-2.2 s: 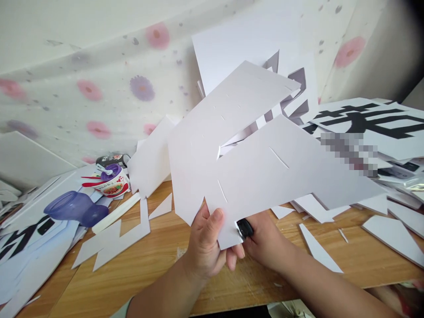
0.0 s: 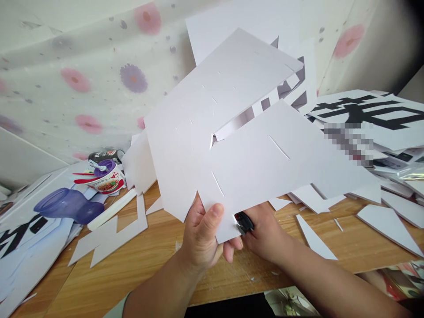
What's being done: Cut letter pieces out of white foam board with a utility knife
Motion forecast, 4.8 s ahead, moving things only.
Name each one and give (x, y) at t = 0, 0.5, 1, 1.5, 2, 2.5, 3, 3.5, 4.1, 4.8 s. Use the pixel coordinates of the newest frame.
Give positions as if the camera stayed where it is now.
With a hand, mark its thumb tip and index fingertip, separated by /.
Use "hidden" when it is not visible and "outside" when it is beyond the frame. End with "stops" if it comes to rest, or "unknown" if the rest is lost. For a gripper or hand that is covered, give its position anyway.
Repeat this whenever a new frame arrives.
notched white foam board sheet: (233, 150) (238, 151) (239, 152) (239, 152) (233, 151) (231, 151) (236, 153) (240, 153) (186, 143) (223, 138)
black utility knife: (244, 223) (246, 224) (248, 225) (247, 224) (247, 220) (250, 211) (249, 215) (249, 220) (250, 222) (403, 219)
left hand: (220, 201)/(228, 196) (225, 204)/(235, 201) (223, 205)/(233, 202) (228, 207)/(235, 204) (223, 203)/(232, 202) (220, 197)/(229, 196) (224, 200)/(234, 198) (223, 203)/(235, 201) (205, 185)/(209, 180) (234, 232)/(238, 217)
right hand: (239, 222)/(236, 233) (236, 218)/(234, 229) (237, 223)/(235, 232) (238, 221)/(234, 233) (241, 217)/(233, 220) (245, 216)/(237, 220) (242, 218)/(230, 217) (245, 226)/(225, 221) (245, 229)/(241, 230) (349, 188)/(337, 182)

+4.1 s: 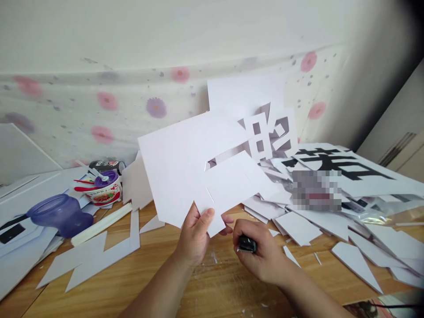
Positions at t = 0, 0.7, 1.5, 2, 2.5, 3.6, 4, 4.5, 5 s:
notched white foam board sheet: (202, 170) (233, 172) (216, 221) (205, 250) (194, 254) (198, 243) (197, 247) stops
black utility knife: (247, 244) (351, 247) (347, 267) (330, 242) (317, 241) (291, 285) (256, 304) (246, 305) (237, 313)
left hand: (214, 207)/(215, 203) (239, 247)/(240, 237) unknown
right hand: (243, 250)/(240, 250) (317, 220)/(312, 216) (334, 233)/(325, 236) (312, 226)/(309, 224) (309, 235)/(309, 206) (252, 274)/(252, 261) (231, 289)/(222, 270) (229, 293)/(216, 272) (220, 287)/(211, 273)

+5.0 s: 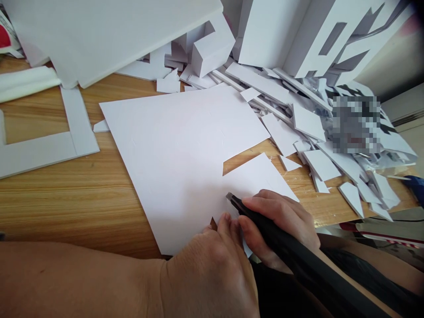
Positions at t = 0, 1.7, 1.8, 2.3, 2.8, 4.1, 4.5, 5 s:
notched white foam board sheet: (197, 166) (198, 165) (197, 164) (197, 165) (198, 165) (203, 158) stops
black utility knife: (305, 263) hidden (372, 201) (322, 158) (306, 161) (293, 158) stops
left hand: (234, 261)/(252, 241) (239, 267)/(243, 240) (239, 266)/(245, 239) (247, 257)/(245, 235) (242, 254)/(247, 231) (233, 247)/(243, 230) (233, 245)/(242, 229) (236, 245)/(245, 229)

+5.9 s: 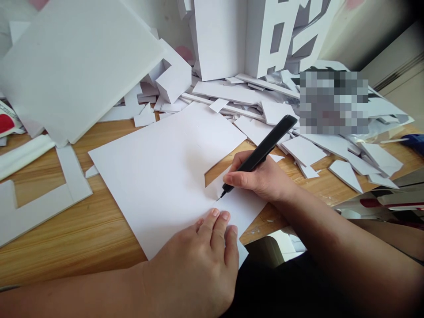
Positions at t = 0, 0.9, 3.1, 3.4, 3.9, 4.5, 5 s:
black utility knife: (259, 155) (271, 143) (337, 166) (325, 178) (323, 182) (323, 190) (343, 200)
left hand: (226, 252)/(234, 230) (223, 251)/(233, 234) (222, 244)/(232, 230) (223, 249)/(232, 234) (225, 248)/(233, 235) (230, 246)/(234, 222) (223, 239)/(233, 217)
right hand: (223, 182)/(227, 181) (236, 165)/(246, 166) (279, 159)/(287, 158) (268, 169)/(270, 168) (264, 172)/(265, 169) (259, 177)/(258, 173) (268, 185)/(265, 180)

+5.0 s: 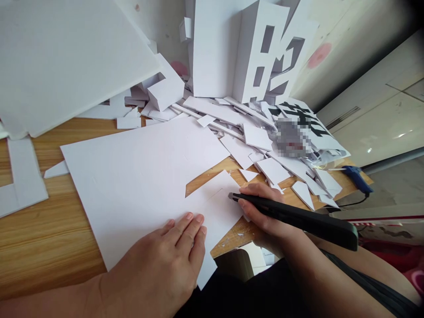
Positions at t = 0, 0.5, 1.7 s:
black utility knife: (295, 217) (303, 217) (264, 210)
left hand: (194, 253)/(206, 231) (189, 249)/(202, 231) (197, 301)/(209, 266)
right hand: (241, 200)/(239, 196) (244, 205)/(240, 201) (215, 227)/(224, 225)

